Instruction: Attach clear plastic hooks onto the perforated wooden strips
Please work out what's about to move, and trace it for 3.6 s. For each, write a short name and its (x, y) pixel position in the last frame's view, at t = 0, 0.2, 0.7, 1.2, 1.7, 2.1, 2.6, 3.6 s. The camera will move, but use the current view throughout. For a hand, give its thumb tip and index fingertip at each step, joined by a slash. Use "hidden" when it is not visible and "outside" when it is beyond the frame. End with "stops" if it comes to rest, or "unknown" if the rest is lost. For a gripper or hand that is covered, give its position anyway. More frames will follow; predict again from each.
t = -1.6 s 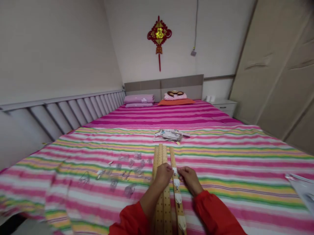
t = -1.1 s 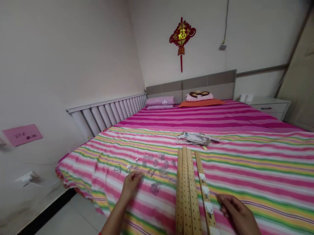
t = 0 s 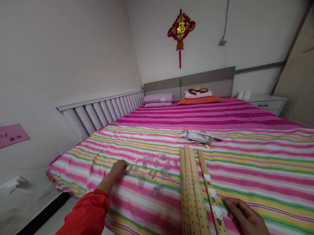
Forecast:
white adhesive hook: hidden hidden hidden (131, 154) (150, 157) (153, 162) (146, 161) (168, 172)
clear plastic hook: hidden hidden hidden (136, 155) (155, 159) (160, 162) (165, 190) hidden
left hand: (123, 170)/(126, 169) (124, 170)/(126, 169) (121, 164)/(122, 161) (130, 157)/(128, 155) (150, 162)/(148, 160) (152, 166)/(150, 163) (144, 166)/(143, 162) (167, 176)/(165, 172)
right hand: (225, 200)/(223, 201) (225, 201)/(223, 201) (224, 200)/(222, 201) (226, 199)/(224, 202) (176, 167)/(175, 169) (163, 164)/(164, 168) (172, 189)/(174, 190) (180, 181)/(176, 179)

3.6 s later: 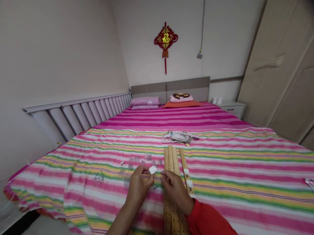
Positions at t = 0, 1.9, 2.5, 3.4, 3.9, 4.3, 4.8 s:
white adhesive hook: (153, 170) (185, 162) stops
white adhesive hook: (123, 163) (123, 163) (123, 163) (123, 163) (123, 163) (133, 160) (150, 155)
left hand: (151, 174)/(149, 170) (184, 164)/(189, 164) (184, 165)/(188, 166) (166, 163)/(169, 160) (124, 163)/(118, 168) unknown

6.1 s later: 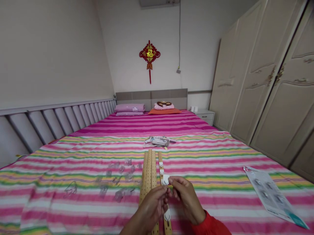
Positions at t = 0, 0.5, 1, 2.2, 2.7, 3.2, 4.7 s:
white adhesive hook: (166, 180) (165, 169) (163, 157) (161, 158) stops
left hand: (169, 186)/(168, 189) (166, 173)/(165, 172) (156, 160)/(160, 156) (158, 159)/(161, 158) (160, 160)/(162, 160) (159, 161)/(162, 159) (99, 189)/(96, 195)
right hand: (170, 177)/(169, 181) (167, 167)/(168, 169) (163, 156)/(166, 158) (162, 154)/(162, 155) (162, 155)/(163, 157) (161, 155)/(164, 159) (131, 207)/(132, 215)

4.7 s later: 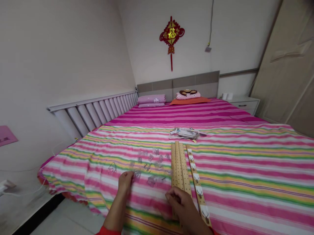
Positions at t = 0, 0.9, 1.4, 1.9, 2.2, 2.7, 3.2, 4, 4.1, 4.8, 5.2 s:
clear plastic hook: hidden (136, 199) (136, 201) (138, 201) (141, 200) (167, 187) (185, 184) (192, 186) (192, 185) (201, 174) (198, 163)
left hand: (134, 172)/(132, 176) (127, 180)/(126, 181) (127, 180)/(126, 181) (133, 175)/(131, 175) (132, 174)/(131, 173) (130, 173)/(129, 171) (137, 174)/(134, 170) (189, 187)/(185, 192) (188, 186)/(185, 190) (195, 171)/(194, 172) (196, 157)/(193, 161)
right hand: (167, 195)/(169, 202) (144, 216)/(140, 214) (134, 209)/(137, 213) (137, 203)/(141, 210) (145, 207)/(146, 211) (172, 194)/(172, 201) (195, 194)/(186, 187) (205, 200)/(199, 188) (205, 200)/(199, 188) (209, 174)/(208, 178) (202, 161)/(204, 167)

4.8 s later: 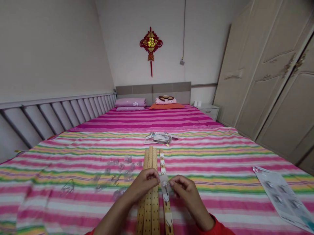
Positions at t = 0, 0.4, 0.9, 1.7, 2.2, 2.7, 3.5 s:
clear plastic hook: (164, 182) (164, 170) (162, 152) stops
left hand: (159, 180)/(158, 181) (162, 164)/(160, 168) (161, 148)/(159, 150) (158, 152)/(159, 150) (158, 152)/(159, 150) (158, 152)/(159, 150) (157, 149)/(160, 147)
right hand: (170, 181)/(171, 185) (167, 167)/(170, 173) (165, 149)/(166, 153) (164, 150)/(165, 152) unknown

